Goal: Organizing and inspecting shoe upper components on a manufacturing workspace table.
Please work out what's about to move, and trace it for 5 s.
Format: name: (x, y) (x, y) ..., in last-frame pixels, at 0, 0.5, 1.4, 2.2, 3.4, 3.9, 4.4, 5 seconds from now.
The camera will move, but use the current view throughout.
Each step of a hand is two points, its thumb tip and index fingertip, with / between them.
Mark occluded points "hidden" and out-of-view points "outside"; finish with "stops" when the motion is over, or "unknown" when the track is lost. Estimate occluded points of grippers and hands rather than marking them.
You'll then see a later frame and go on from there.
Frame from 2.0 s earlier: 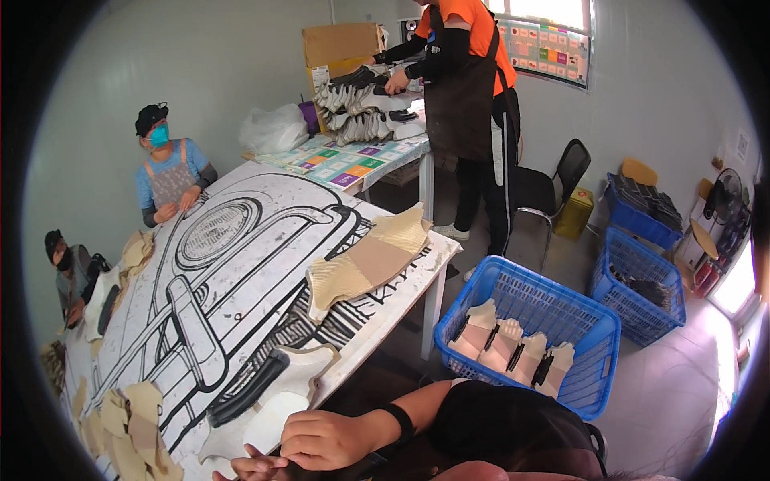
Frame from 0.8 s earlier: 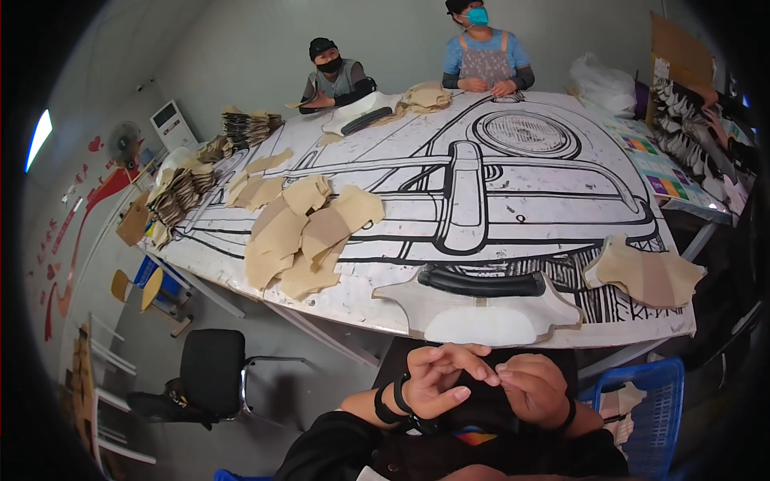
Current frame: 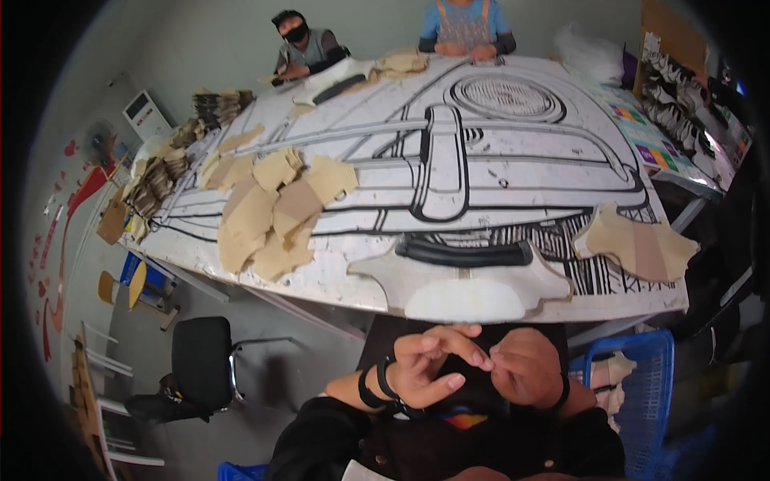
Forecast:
left hand: (462, 375)/(431, 332) (428, 369)/(413, 278) (312, 275)/(311, 255) (280, 207)/(283, 180) (345, 146)/(337, 103) (283, 143)/(267, 114) (263, 156)/(257, 136) (246, 230)/(220, 208)
right hand: (493, 357)/(495, 355) (493, 350)/(495, 347) (677, 322)/(677, 307) (613, 311)/(608, 309) (591, 321)/(588, 320) (583, 318)/(578, 314) (619, 318)/(623, 275) (699, 366)/(721, 325)

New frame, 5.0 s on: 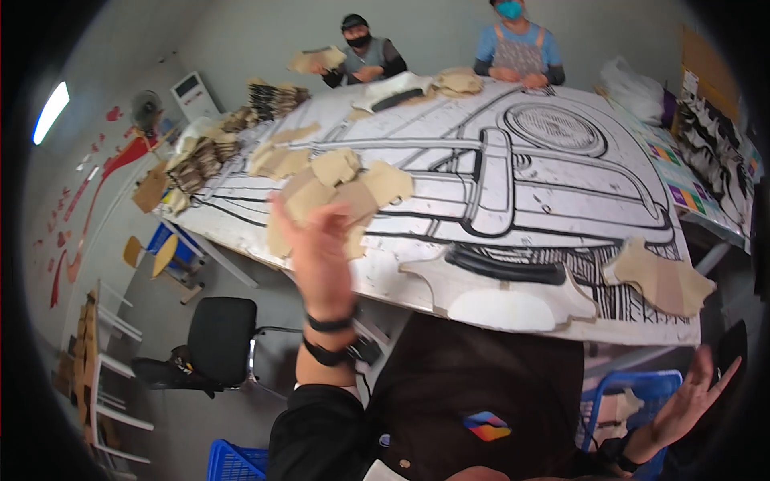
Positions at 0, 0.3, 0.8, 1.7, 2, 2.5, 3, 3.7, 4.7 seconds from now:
left hand: (309, 217)/(280, 195) (213, 210)/(194, 208) (287, 235)/(268, 207) (269, 297)/(285, 310) (274, 288)/(290, 307) (322, 202)/(308, 189) (348, 204)/(333, 196) (384, 201)/(378, 174) (365, 402)/(374, 398)
right hand: (702, 388)/(725, 353) (636, 365)/(679, 343) (669, 370)/(688, 351) (610, 246)/(596, 257) (498, 314)/(510, 327) (518, 382)/(524, 373) (521, 418)/(529, 413) (523, 387)/(535, 386) (569, 442)/(567, 444)

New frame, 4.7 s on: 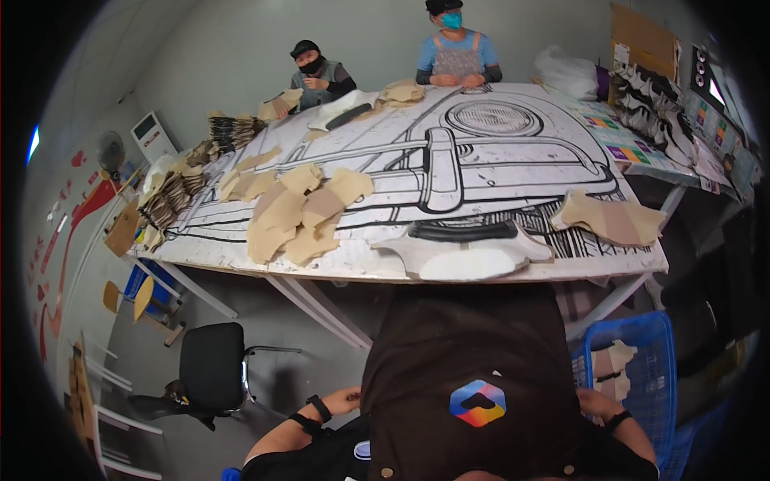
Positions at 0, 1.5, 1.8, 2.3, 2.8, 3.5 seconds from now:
right hand: (571, 394)/(569, 397) (549, 381)/(544, 357) (552, 388)/(543, 366) (555, 390)/(546, 374) (565, 395)/(552, 384) (564, 345)/(565, 333)

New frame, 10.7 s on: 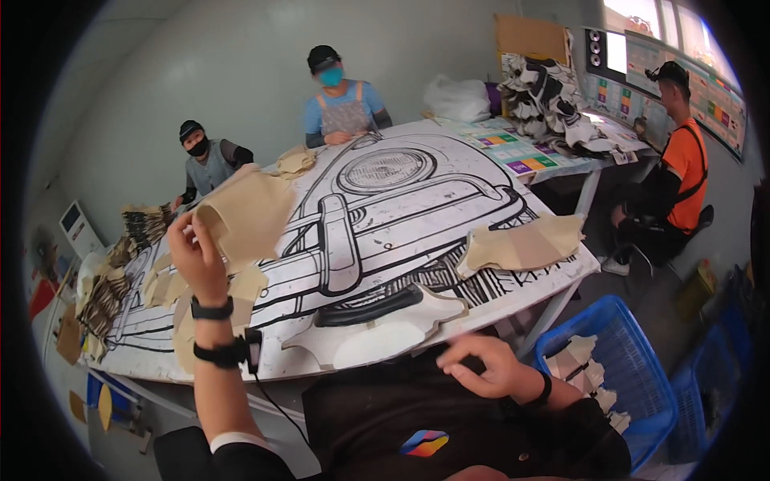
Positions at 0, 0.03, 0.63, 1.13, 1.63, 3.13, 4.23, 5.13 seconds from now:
beige mesh shoe lining with brown center panel: (244, 219) (267, 216) (254, 362) (388, 310) (438, 295) (351, 307) (312, 333) (373, 300)
left hand: (197, 223)/(193, 217) (212, 219)/(206, 211) (228, 360)/(217, 343) (357, 363)/(358, 354) (438, 423)/(440, 405) (350, 344)/(334, 320) (256, 360)/(267, 334) (341, 338)/(330, 329)
right hand: (466, 357)/(477, 328) (466, 354)/(483, 310) (476, 335)/(468, 335) (407, 389)/(389, 356) (473, 321)/(460, 282) (390, 329)/(389, 300) (386, 412)/(364, 371) (397, 317)/(404, 295)

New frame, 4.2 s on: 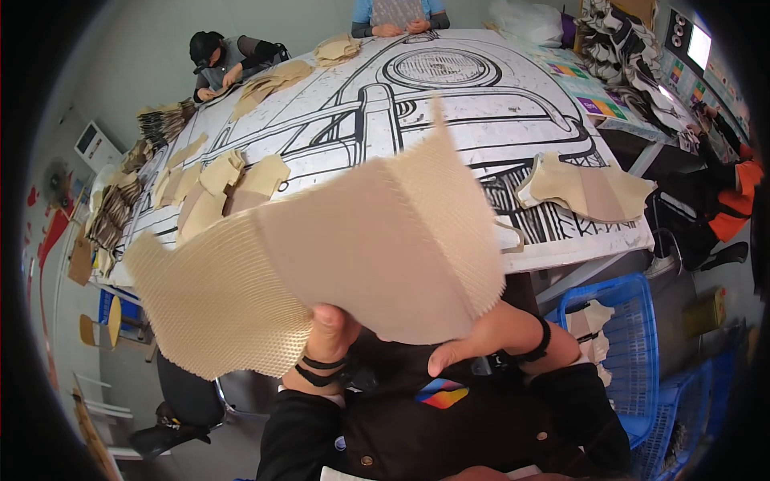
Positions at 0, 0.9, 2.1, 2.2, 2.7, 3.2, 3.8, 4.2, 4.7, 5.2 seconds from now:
beige mesh shoe lining with brown center panel: (349, 253) (432, 218) (428, 233) (425, 234) (426, 234) (432, 232) stops
left hand: (267, 280)/(288, 242) (380, 255)/(369, 243) (390, 258)/(381, 250) (388, 259)/(380, 251) (389, 256)/(381, 248) (386, 263)/(385, 248) stops
right hand: (424, 374)/(406, 313) (453, 244)/(467, 219) (449, 256)/(456, 228) (448, 255)/(457, 229) (447, 255)/(454, 230) (447, 255)/(452, 235) (445, 257)/(449, 241) (443, 258)/(445, 242) (448, 257)/(460, 246) (421, 295)/(413, 276)

